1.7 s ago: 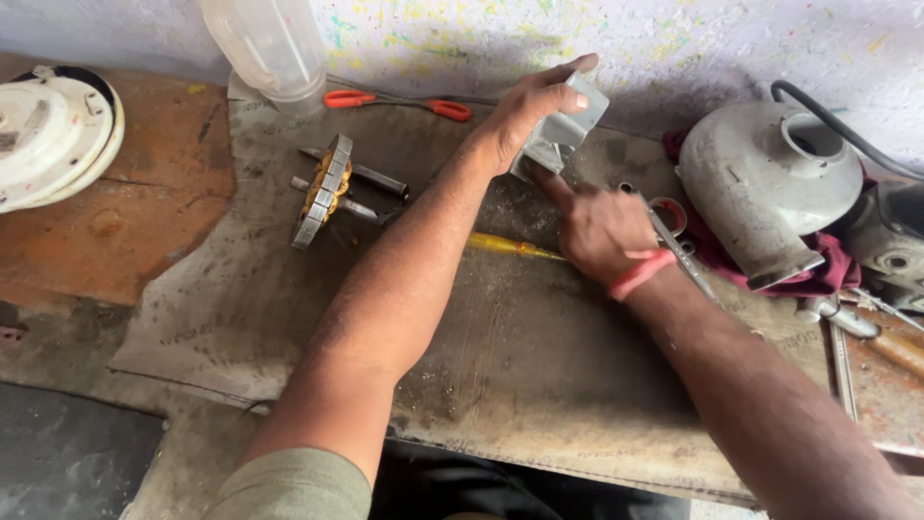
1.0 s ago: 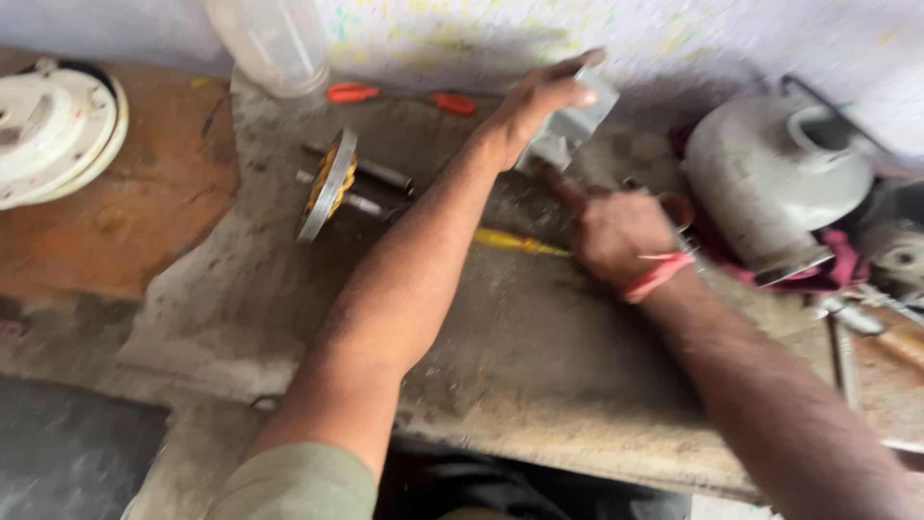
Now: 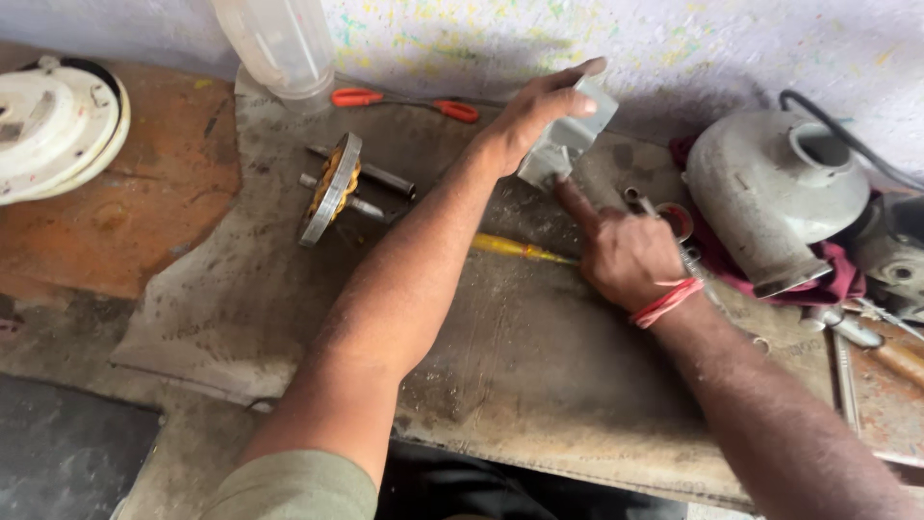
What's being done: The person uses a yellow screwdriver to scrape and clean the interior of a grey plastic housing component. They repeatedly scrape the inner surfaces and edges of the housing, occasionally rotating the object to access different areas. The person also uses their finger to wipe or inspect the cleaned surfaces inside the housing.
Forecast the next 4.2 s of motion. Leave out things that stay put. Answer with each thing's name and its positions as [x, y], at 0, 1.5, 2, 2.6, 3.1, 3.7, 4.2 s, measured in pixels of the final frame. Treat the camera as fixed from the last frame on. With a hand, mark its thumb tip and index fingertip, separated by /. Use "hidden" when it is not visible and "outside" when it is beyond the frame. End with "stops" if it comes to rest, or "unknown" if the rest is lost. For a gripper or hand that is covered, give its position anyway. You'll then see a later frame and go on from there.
grey housing component: [567, 134] [566, 128] [580, 131] [618, 136] [626, 134] [578, 132] [565, 142]
folded brown sandpaper strip: hidden hidden [612, 174] [707, 114] [710, 117] [653, 137] [628, 183]
left hand: [589, 99]/[605, 53] [584, 103]/[598, 55] [602, 104]/[603, 56] [632, 186]/[638, 95] [639, 180]/[650, 87] [599, 119]/[600, 61] [587, 138]/[595, 98]
right hand: [601, 225]/[563, 167] [595, 222]/[555, 168] [662, 205]/[626, 164] [704, 150]/[714, 98] [701, 144]/[712, 104] [671, 194]/[647, 137] [646, 194]/[636, 171]

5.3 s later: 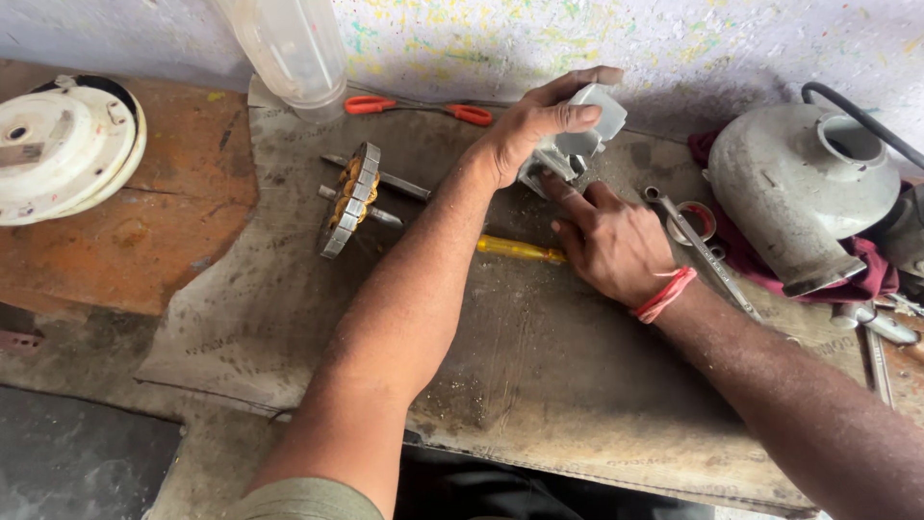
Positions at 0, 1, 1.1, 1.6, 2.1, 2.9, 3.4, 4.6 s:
left hand: [595, 118]/[616, 78] [586, 132]/[611, 75] stops
right hand: [562, 227]/[545, 175] [575, 236]/[556, 185] [569, 230]/[550, 183] [556, 232]/[537, 180] [559, 232]/[543, 193] [541, 230]/[528, 181] [548, 234]/[537, 184] [573, 230]/[556, 182]

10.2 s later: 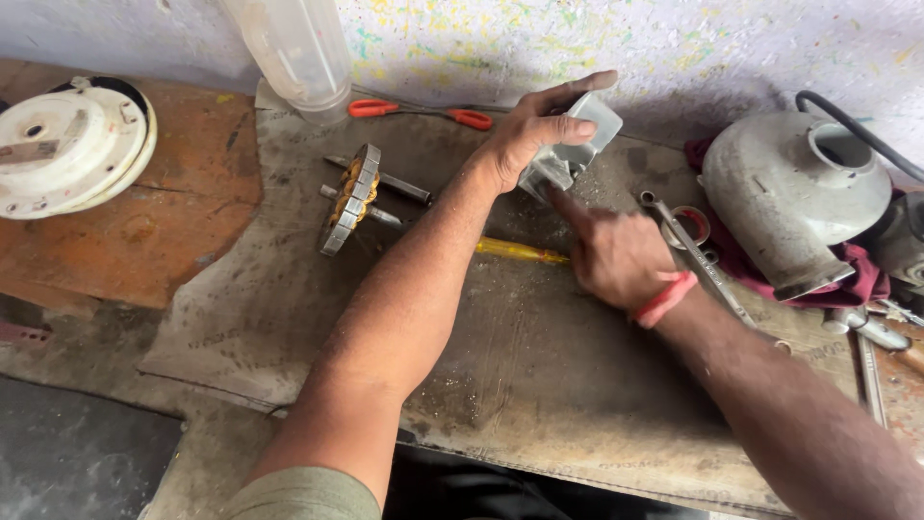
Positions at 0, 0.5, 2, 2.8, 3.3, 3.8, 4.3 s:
grey housing component: [575, 149] [574, 146] [572, 152] [575, 147] [566, 153] [571, 161] [594, 163]
folded brown sandpaper strip: hidden hidden hidden hidden hidden [592, 216] [753, 114]
left hand: [583, 137]/[606, 79] [580, 140]/[602, 81] [583, 139]/[606, 80] [583, 139]/[608, 81] [580, 140]/[603, 80] [591, 150]/[608, 86] [605, 219]/[623, 127]
right hand: [582, 242]/[561, 194] [574, 243]/[544, 188] [582, 229]/[553, 178] [577, 232]/[545, 180] [583, 241]/[546, 190] [634, 225]/[601, 204] [729, 156]/[718, 123]

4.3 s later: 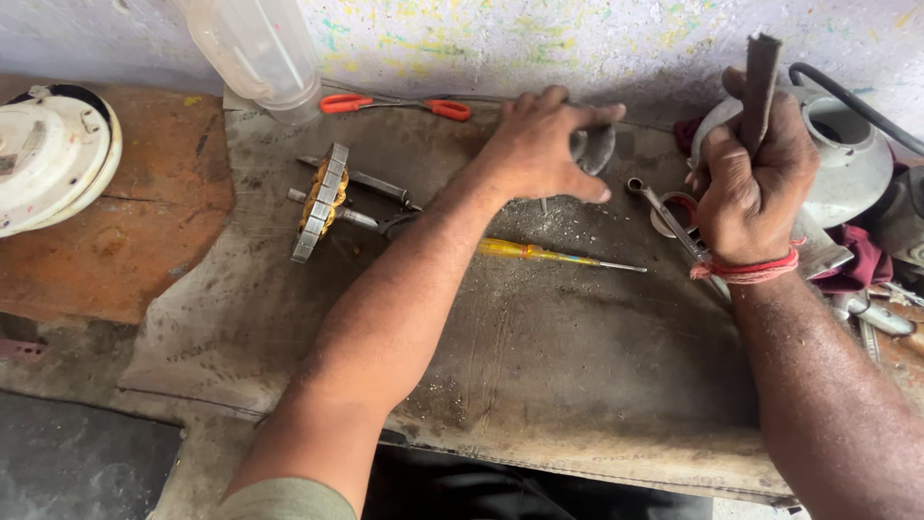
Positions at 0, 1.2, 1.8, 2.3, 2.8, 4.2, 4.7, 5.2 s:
grey housing component: [592, 147] [558, 137] [573, 139] stops
yellow screwdriver: [543, 254] [543, 254] [543, 254] [543, 254] [543, 254] [543, 254] [543, 254] [580, 253]
folded brown sandpaper strip: [758, 90] [633, 166] [604, 204] [557, 192] [540, 178] [537, 184] hidden hidden
left hand: [605, 207]/[621, 108] [575, 121]/[580, 57] [584, 111]/[606, 56] [587, 103]/[603, 57] [583, 107]/[605, 54] [580, 117]/[600, 60] [583, 102]/[602, 60] [580, 104]/[597, 64]
right hand: [732, 138]/[720, 101] [666, 209]/[632, 140] [611, 227]/[588, 188] [577, 229]/[559, 190] [552, 217]/[534, 173] [578, 239]/[547, 186] [577, 264]/[575, 231] [613, 277]/[595, 261]

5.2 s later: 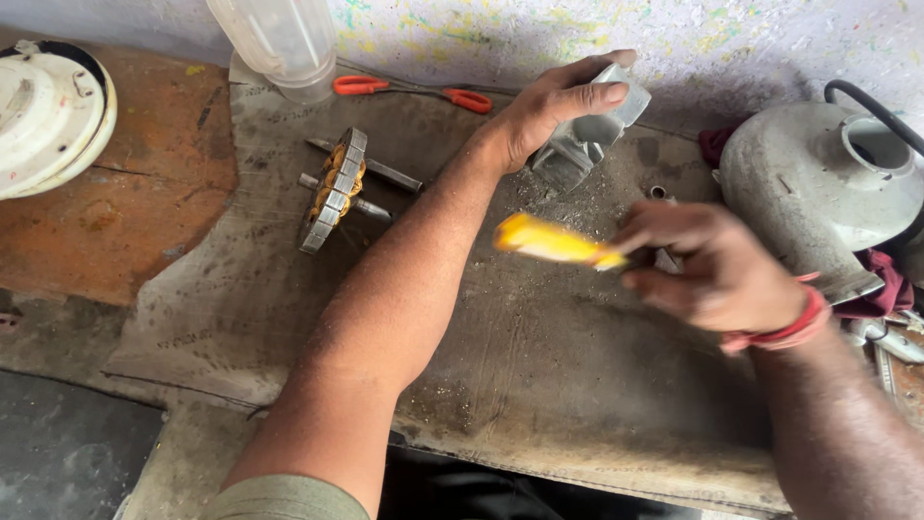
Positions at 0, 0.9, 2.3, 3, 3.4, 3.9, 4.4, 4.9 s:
yellow screwdriver: [599, 254] [651, 232] [657, 217] [655, 220] [733, 226] [671, 245] [664, 216] [631, 248]
left hand: [611, 99]/[623, 60] [614, 101]/[628, 56] [618, 102]/[630, 54] [614, 97]/[621, 59] [623, 74]/[610, 51] [622, 72]/[616, 51] [627, 72]/[620, 53] [617, 70]/[613, 53]
right hand: [637, 281]/[619, 263] [599, 213]/[619, 203] [604, 203]/[619, 200] [607, 207]/[614, 205] [670, 194]/[688, 205] [635, 207]/[649, 214] [621, 185]/[637, 188] [598, 210]/[608, 203]

